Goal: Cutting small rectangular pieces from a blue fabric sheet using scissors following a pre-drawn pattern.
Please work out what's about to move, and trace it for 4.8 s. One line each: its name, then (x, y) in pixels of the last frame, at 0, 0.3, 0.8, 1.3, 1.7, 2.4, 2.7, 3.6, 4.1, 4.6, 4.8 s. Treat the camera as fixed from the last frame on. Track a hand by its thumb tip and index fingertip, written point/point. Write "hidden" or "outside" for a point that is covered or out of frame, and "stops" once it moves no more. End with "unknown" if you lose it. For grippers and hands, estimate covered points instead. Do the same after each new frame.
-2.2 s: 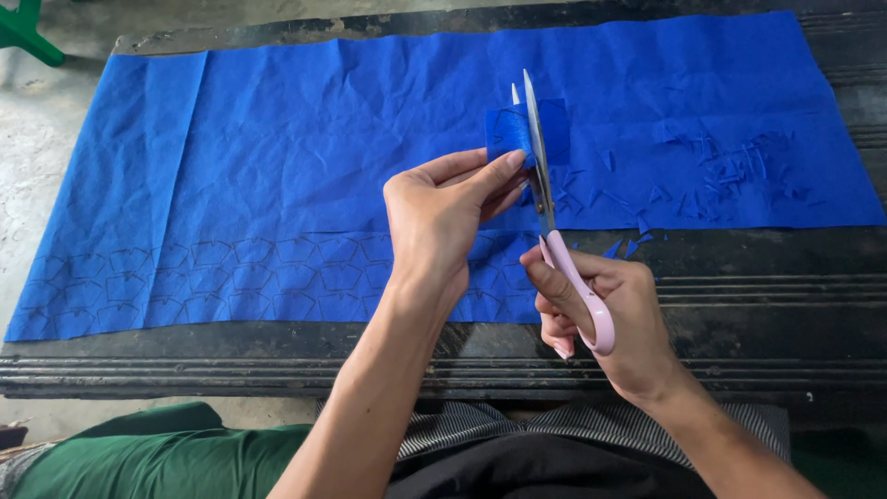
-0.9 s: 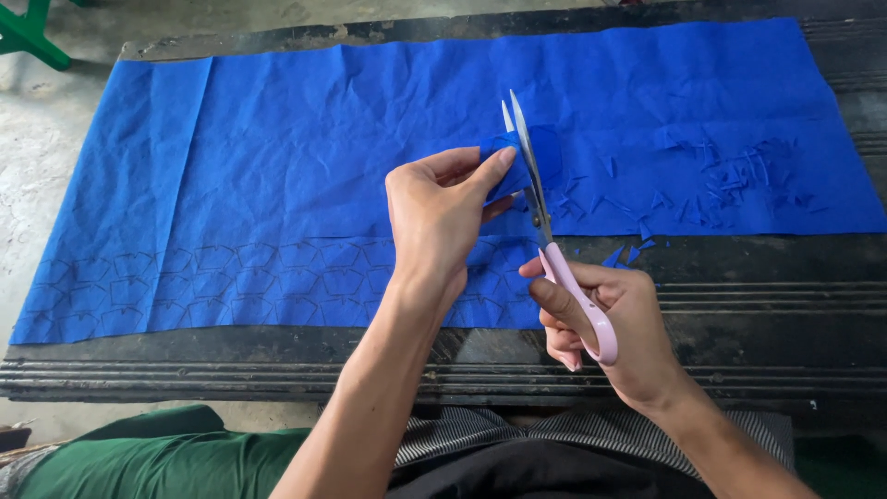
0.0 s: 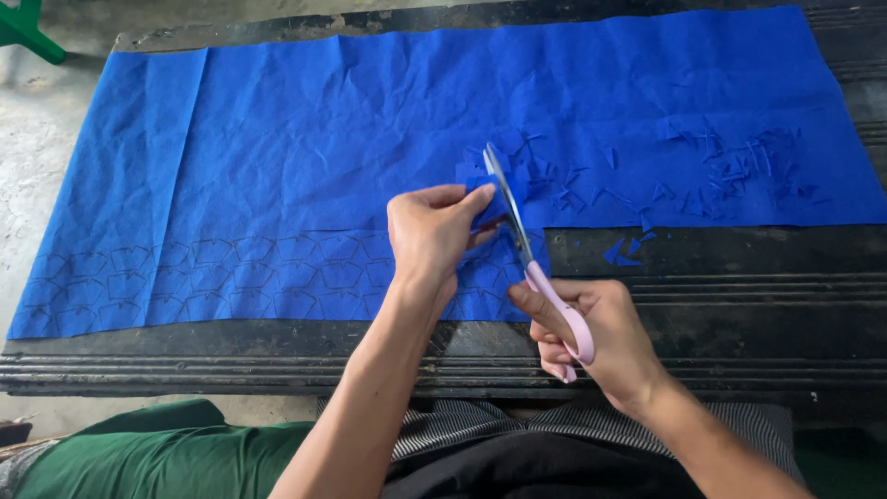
pink-handled scissors: (523, 249) (522, 261) (535, 228) (535, 219) (537, 216) (538, 216) (538, 216) (540, 223) (556, 211) (538, 223) (538, 223)
small blue fabric piece: (484, 197) (483, 214) (463, 174) (487, 156) (494, 157) (495, 156) (496, 157) (495, 161) (484, 152) (488, 143) (490, 144)
left hand: (487, 193)/(481, 198) (481, 205)/(470, 209) (466, 169)/(466, 164) (500, 157)/(486, 148) (509, 159)/(495, 155) (508, 161)/(489, 156) (508, 163)/(491, 158) (506, 168)/(496, 161) (496, 163)/(490, 155) (500, 155)/(493, 152) (502, 162)/(494, 155)
right hand: (521, 291)/(522, 325) (516, 298)/(525, 333) (523, 274)/(523, 294) (529, 262)/(511, 282) (539, 261)/(514, 270) (535, 262)/(515, 270) (534, 264)/(519, 281) (526, 272)/(543, 308) (546, 257)/(545, 285) (539, 270)/(515, 270) (543, 266)/(516, 270)

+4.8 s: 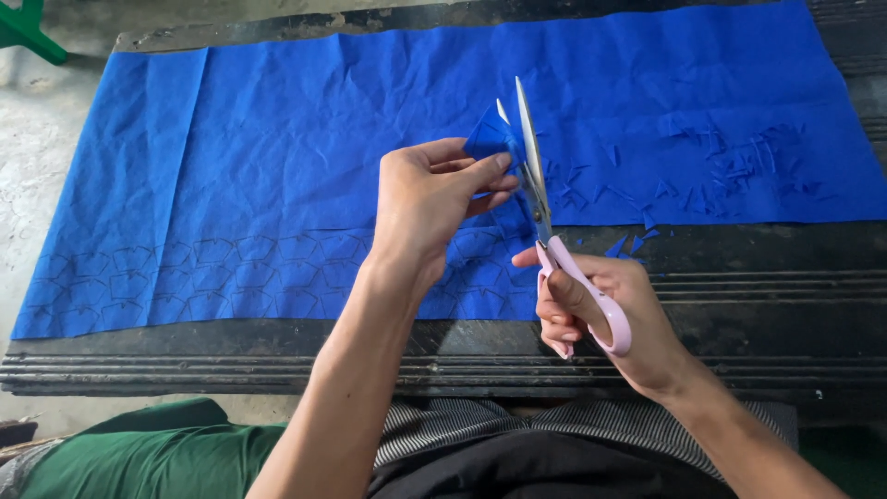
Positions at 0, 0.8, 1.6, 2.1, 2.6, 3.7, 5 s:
left hand: (505, 158)/(497, 152) (511, 171)/(505, 168) (512, 164)/(507, 166) (508, 155)/(500, 166) (511, 163)/(502, 166) (510, 160)/(500, 165) (505, 150)/(488, 160)
right hand: (547, 264)/(519, 269) (546, 264)/(516, 280) (545, 262)/(526, 290) (541, 266)/(537, 297) (543, 268)/(529, 286) (536, 268)/(553, 320) (539, 259)/(514, 268)

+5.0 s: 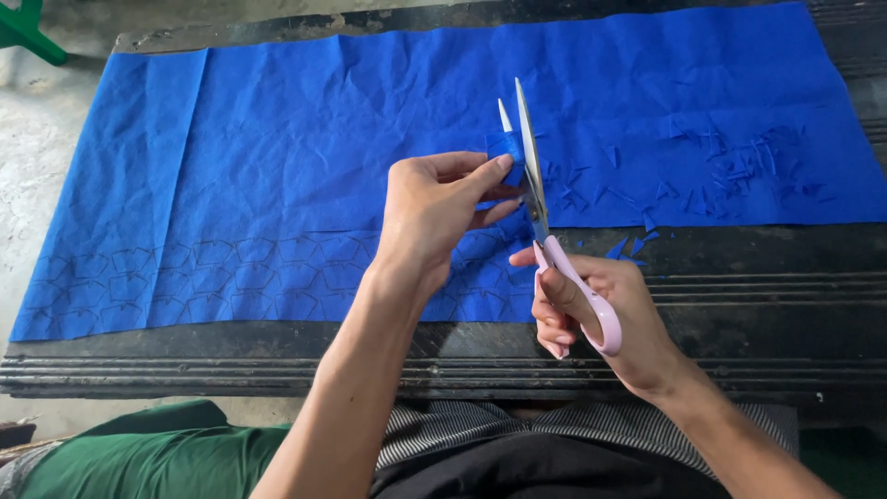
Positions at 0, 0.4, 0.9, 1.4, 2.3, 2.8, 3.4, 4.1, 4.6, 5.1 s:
left hand: (507, 154)/(490, 164) (512, 161)/(491, 166) (512, 158)/(494, 162) (505, 153)/(491, 157) (507, 159)/(501, 163) (507, 164)/(493, 166) (507, 160)/(493, 163) (486, 156)/(487, 143) (500, 156)/(494, 148) (509, 166)/(503, 158)
right hand: (540, 262)/(515, 271) (543, 264)/(519, 281) (541, 259)/(520, 275) (532, 251)/(518, 252) (539, 250)/(515, 263) (531, 253)/(528, 296) (522, 250)/(545, 308) (537, 270)/(522, 266) (538, 270)/(514, 270) (543, 266)/(516, 275)

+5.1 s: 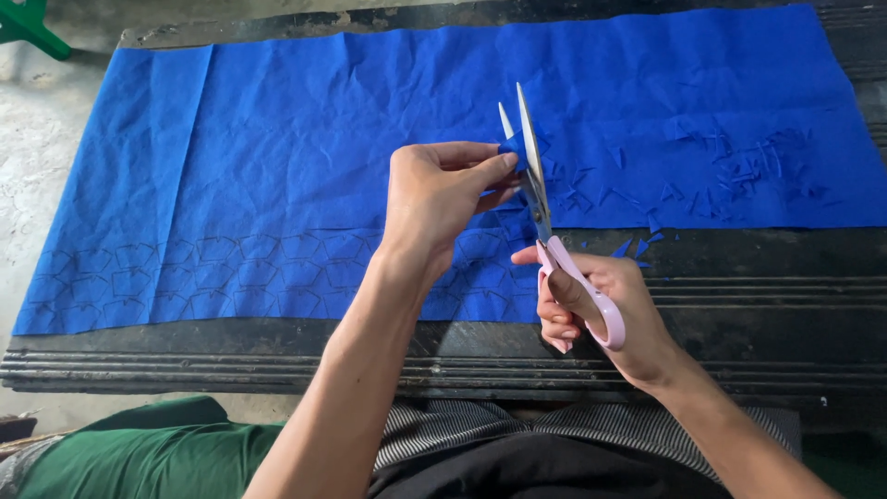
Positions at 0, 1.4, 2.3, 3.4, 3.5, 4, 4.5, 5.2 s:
pink-handled scissors: (542, 222) (542, 221) (541, 221) (541, 223) (539, 223) (541, 221) (586, 158) (584, 118)
small blue fabric piece: (511, 151) (512, 155) (509, 152) (508, 154) (507, 154) (508, 152) (497, 162) (510, 167)
left hand: (512, 160)/(506, 153) (512, 163)/(506, 154) (500, 152)/(497, 143) (507, 156)/(497, 149) (504, 153)/(494, 148) (503, 153)/(493, 148) (500, 162)/(488, 149) (505, 162)/(501, 157)
right hand: (545, 259)/(518, 269) (539, 260)/(525, 284) (548, 259)/(519, 275) (543, 259)/(522, 276) (541, 262)/(525, 275) (542, 265)/(529, 279) (543, 219)/(548, 193) (542, 195)/(556, 157)

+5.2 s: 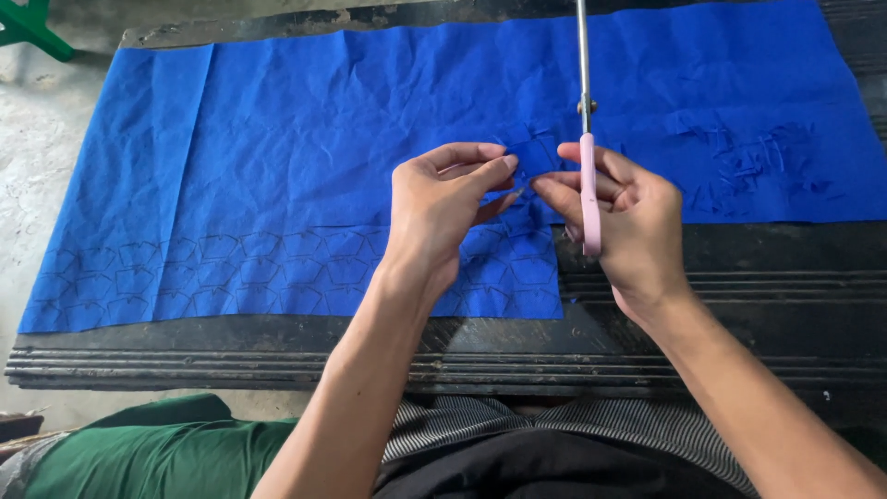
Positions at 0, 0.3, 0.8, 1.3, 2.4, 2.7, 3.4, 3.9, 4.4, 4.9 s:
pink-handled scissors: (586, 116) (580, 118) (575, 111) (584, 108) (544, 191) (542, 194) stops
small blue fabric piece: (511, 165) (516, 169) (513, 176) (515, 163) (505, 127) (505, 128) (509, 130) stops
left hand: (507, 160)/(503, 156) (513, 162)/(511, 157) (506, 173)/(509, 164) (530, 171)/(512, 143) (507, 135)/(500, 134) (504, 134)/(492, 136) (510, 135)/(497, 137) stops
right hand: (544, 193)/(558, 155) (540, 196)/(558, 154) (538, 187)/(552, 148) (544, 187)/(560, 147) (548, 238)/(511, 238) (549, 240)/(510, 240) (557, 241)/(511, 240) (551, 243)/(520, 244) (549, 245)/(519, 247) (546, 250)/(524, 253)

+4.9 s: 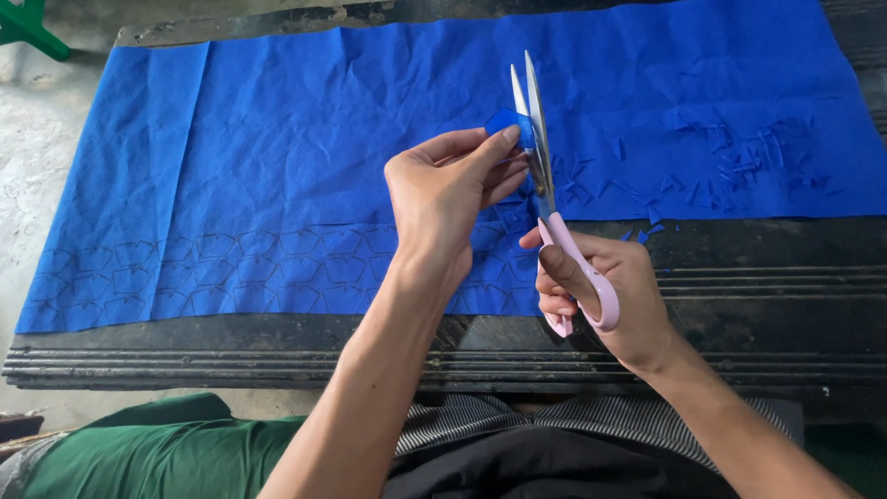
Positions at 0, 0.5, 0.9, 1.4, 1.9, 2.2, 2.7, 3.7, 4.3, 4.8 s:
pink-handled scissors: (545, 198) (565, 194) (605, 176) (611, 178) (605, 179) (606, 178) (603, 139) (587, 137) (592, 142) (585, 156)
small blue fabric piece: (509, 129) (499, 140) (491, 160) (496, 161) (496, 161) (496, 161) hidden hidden hidden hidden
small blue fabric rectangle: (517, 215) (517, 215) (517, 215) (517, 215) (517, 215) (511, 204) (566, 186) (525, 202) (539, 202) (516, 137)
left hand: (508, 133)/(499, 136) (499, 145)/(485, 148) (482, 173)/(474, 157) (453, 177)/(462, 170) (519, 226)/(496, 206) (513, 224)/(503, 216) (554, 228)/(533, 174) (517, 201)/(515, 197) (532, 210)/(526, 202) (509, 151)/(497, 146)
right hand: (544, 251)/(521, 254) (548, 231)/(539, 245) (564, 227)/(570, 208) (573, 228)/(571, 212) (569, 232)/(567, 213) (572, 232)/(569, 211) (562, 206)/(585, 172) (535, 211)/(568, 168) (567, 212)/(573, 170) (553, 218)/(563, 196)

